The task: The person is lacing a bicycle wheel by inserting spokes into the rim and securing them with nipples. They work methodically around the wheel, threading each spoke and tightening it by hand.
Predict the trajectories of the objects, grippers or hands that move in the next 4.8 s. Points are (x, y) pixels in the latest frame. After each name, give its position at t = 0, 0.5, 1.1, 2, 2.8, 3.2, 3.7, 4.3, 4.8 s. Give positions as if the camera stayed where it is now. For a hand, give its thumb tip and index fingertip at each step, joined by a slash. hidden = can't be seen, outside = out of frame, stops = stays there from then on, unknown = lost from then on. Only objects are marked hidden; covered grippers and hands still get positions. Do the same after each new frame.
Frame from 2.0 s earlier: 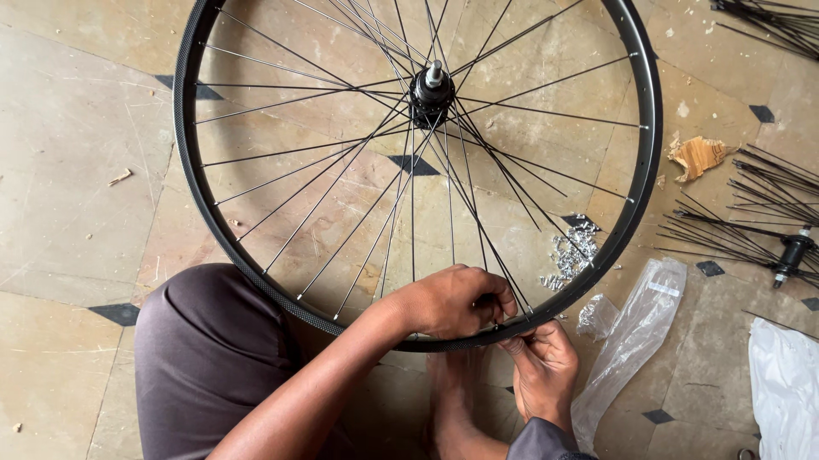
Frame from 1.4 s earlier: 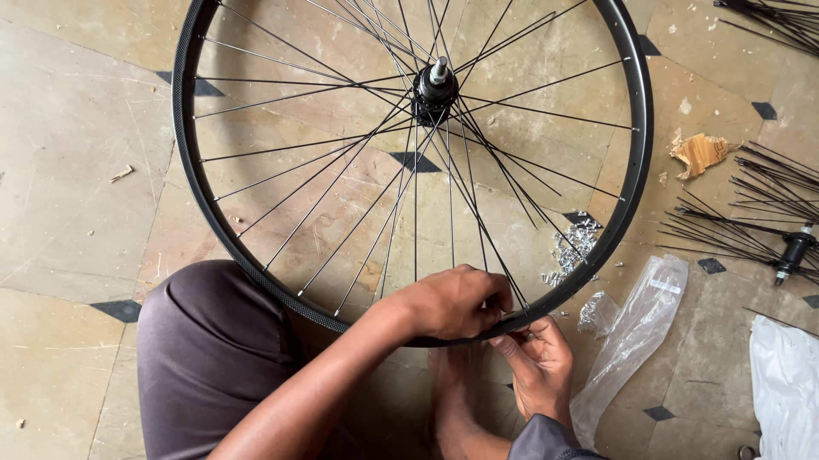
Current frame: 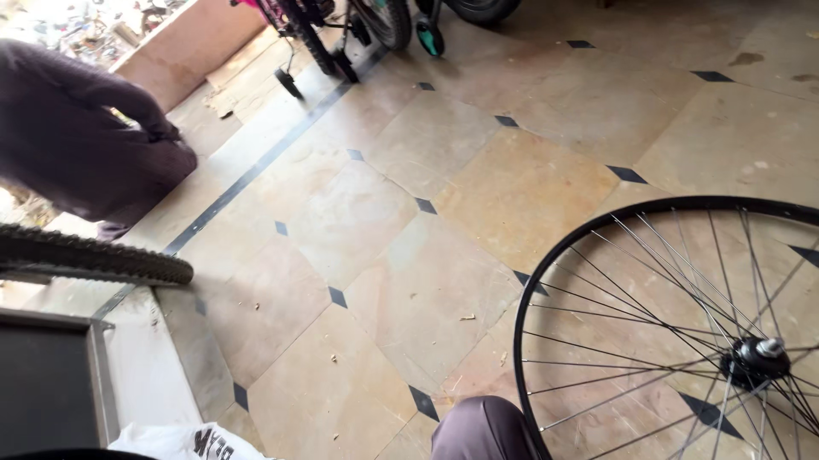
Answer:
black spoked bicycle wheel: (748, 378) (768, 386) (758, 378) (755, 379) (776, 386) (773, 385) (785, 385) (771, 388) (786, 388)

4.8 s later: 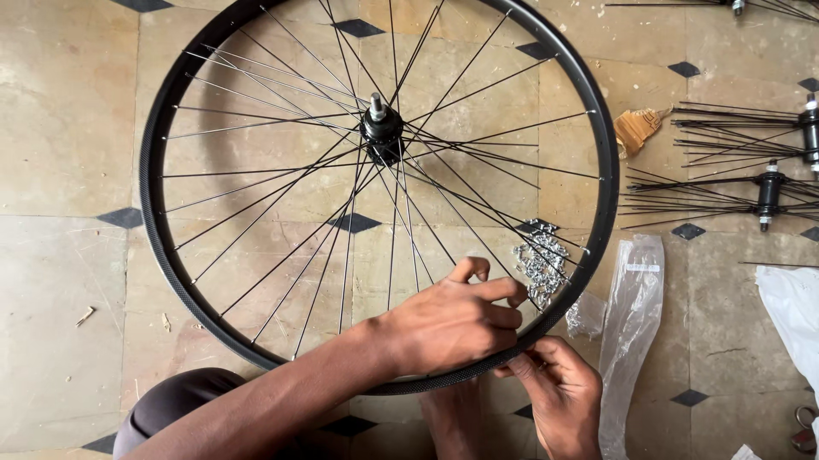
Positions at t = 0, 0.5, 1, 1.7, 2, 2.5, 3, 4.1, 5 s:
black spoked bicycle wheel: (380, 156) (373, 160) (377, 158) (373, 174) (383, 180) (382, 178) (380, 172) (380, 170) (384, 164)
left hand: (496, 367)/(496, 360) (477, 377)/(480, 359) (488, 383)/(487, 361) (471, 380)/(481, 362) (493, 370)/(503, 353) (513, 427)/(528, 351) (516, 283)/(524, 262) (493, 377)/(505, 323) (480, 369)/(509, 308)
right hand: (514, 355)/(513, 345) (501, 365)/(496, 357) (510, 367)/(510, 355) (491, 375)/(490, 366) (516, 378)/(515, 361) (530, 375)/(530, 371) (521, 365)/(518, 359) (526, 363)/(525, 350) (532, 354)/(534, 339)

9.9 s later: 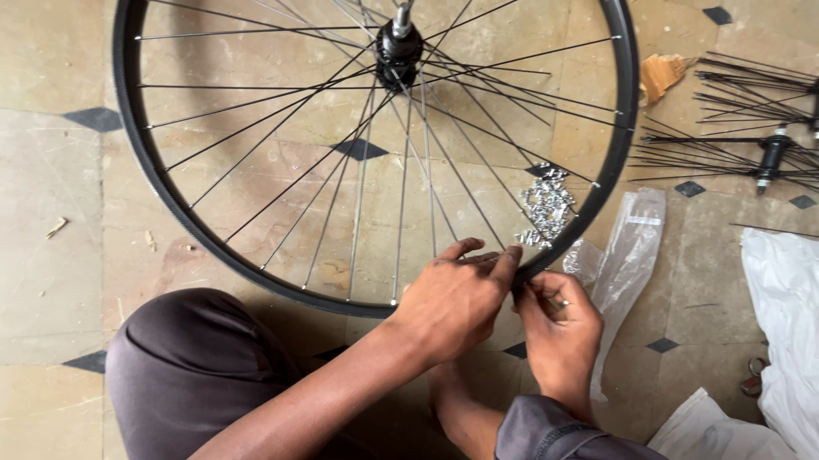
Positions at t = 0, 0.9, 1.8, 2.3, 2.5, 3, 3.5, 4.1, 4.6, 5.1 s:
black spoked bicycle wheel: (381, 72) (371, 72) (370, 71) (369, 70) (371, 70) (367, 71) (368, 70) (378, 67) (438, 96) (446, 101)
small silver spoke nipple: hidden hidden hidden hidden hidden (544, 276) (535, 289) (520, 301) (557, 275) (537, 286)
left hand: (477, 303)/(509, 245) (475, 294)/(499, 241) (473, 296)/(498, 240) (471, 297)/(497, 240) (468, 306)/(495, 241) (472, 303)/(497, 240) (470, 305)/(495, 241) (480, 312)/(510, 242) (496, 318)/(535, 255) (495, 317)/(533, 252)
right hand: (522, 289)/(527, 278) (508, 285)/(508, 273) (506, 285)/(513, 273) (509, 287)/(508, 277) (506, 295)/(512, 290) (540, 280)/(547, 278) (546, 288)/(546, 276) (525, 293)/(577, 280) (553, 286)/(569, 282) (531, 290)/(631, 287)

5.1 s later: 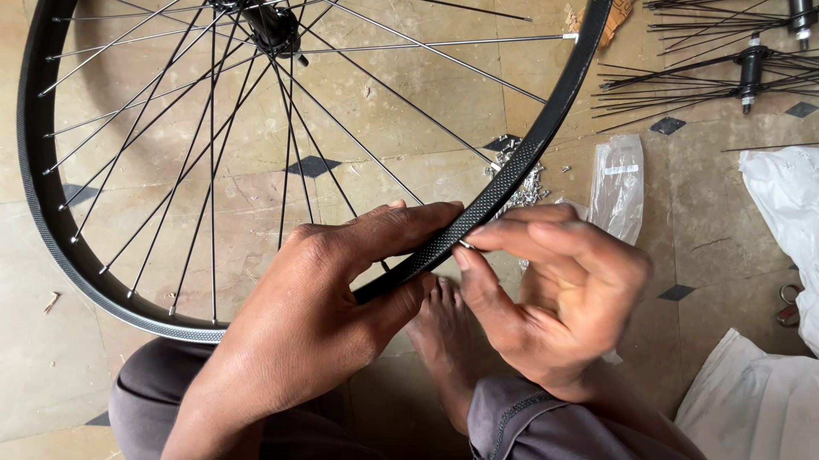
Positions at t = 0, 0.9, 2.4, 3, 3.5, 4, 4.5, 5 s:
black spoked bicycle wheel: (301, 57) (274, 59) (285, 56) stops
left hand: (423, 288)/(454, 208) (430, 274)/(454, 215) (438, 264)/(459, 189) (437, 272)/(460, 191) (438, 272)/(457, 191) (437, 270)/(456, 191) (436, 272)/(454, 194) (435, 278)/(451, 195)
right hand: (468, 252)/(557, 221) (466, 252)/(467, 239) (478, 243)/(479, 235) (478, 248)/(486, 236) (480, 246)/(487, 233) (480, 246)/(486, 239) stops

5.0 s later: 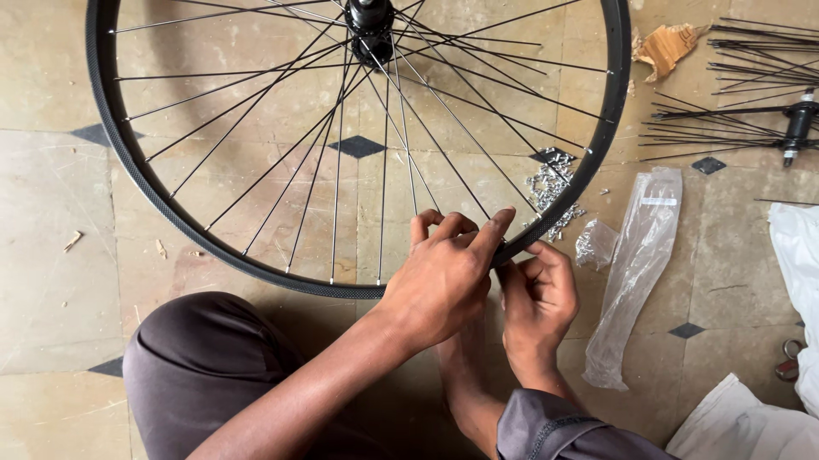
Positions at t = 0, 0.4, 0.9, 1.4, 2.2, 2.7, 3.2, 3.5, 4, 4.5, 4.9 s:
black spoked bicycle wheel: (362, 49) (333, 57) (331, 81) (331, 81) (343, 77) (321, 85) (331, 84) (326, 82) stops
left hand: (473, 284)/(505, 207) (434, 292)/(461, 242) (416, 250)/(396, 225) (449, 233)/(434, 216) (502, 243)/(494, 236) (470, 264)/(465, 259) (486, 264)/(477, 259) (477, 264)/(470, 239) (479, 260)/(470, 236) (477, 259)/(471, 230) (479, 259)/(467, 223)
right hand: (514, 260)/(518, 251) (509, 302)/(523, 285) (539, 264)/(544, 260) (527, 257)/(530, 241) (516, 248)/(545, 211) (487, 278)/(495, 268) (495, 284)/(502, 270) (491, 284)/(498, 272) stops

